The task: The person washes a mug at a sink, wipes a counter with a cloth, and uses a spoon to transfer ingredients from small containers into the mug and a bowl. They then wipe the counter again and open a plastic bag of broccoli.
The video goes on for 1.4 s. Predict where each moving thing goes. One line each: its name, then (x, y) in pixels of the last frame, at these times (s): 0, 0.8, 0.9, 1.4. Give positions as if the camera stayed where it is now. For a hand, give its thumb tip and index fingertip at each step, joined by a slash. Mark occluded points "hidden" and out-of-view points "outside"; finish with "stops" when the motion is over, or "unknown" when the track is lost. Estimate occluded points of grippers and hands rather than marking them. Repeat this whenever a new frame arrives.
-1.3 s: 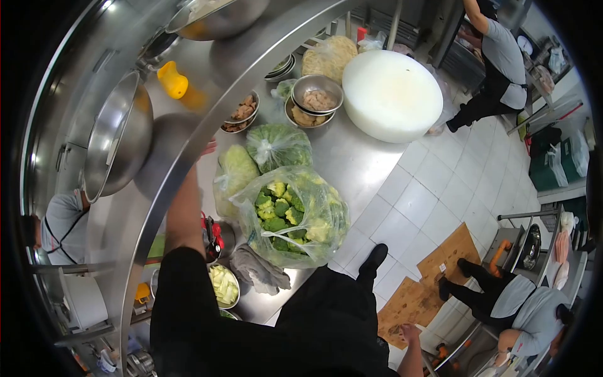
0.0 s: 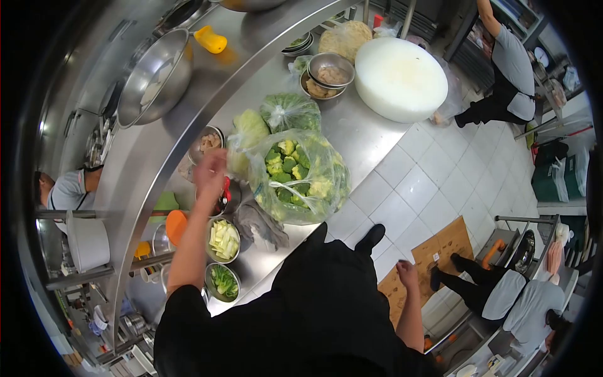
small steel bowls of meat pieces: (206, 145) (429, 155) hidden hidden
left hand: (224, 163)/(224, 155) (470, 194)/(476, 194) (488, 184)/(491, 184) (561, 141)/(561, 141)
right hand: (398, 264)/(400, 260) (469, 236)/(469, 231) (492, 227)/(491, 223) (537, 225)/(534, 227)

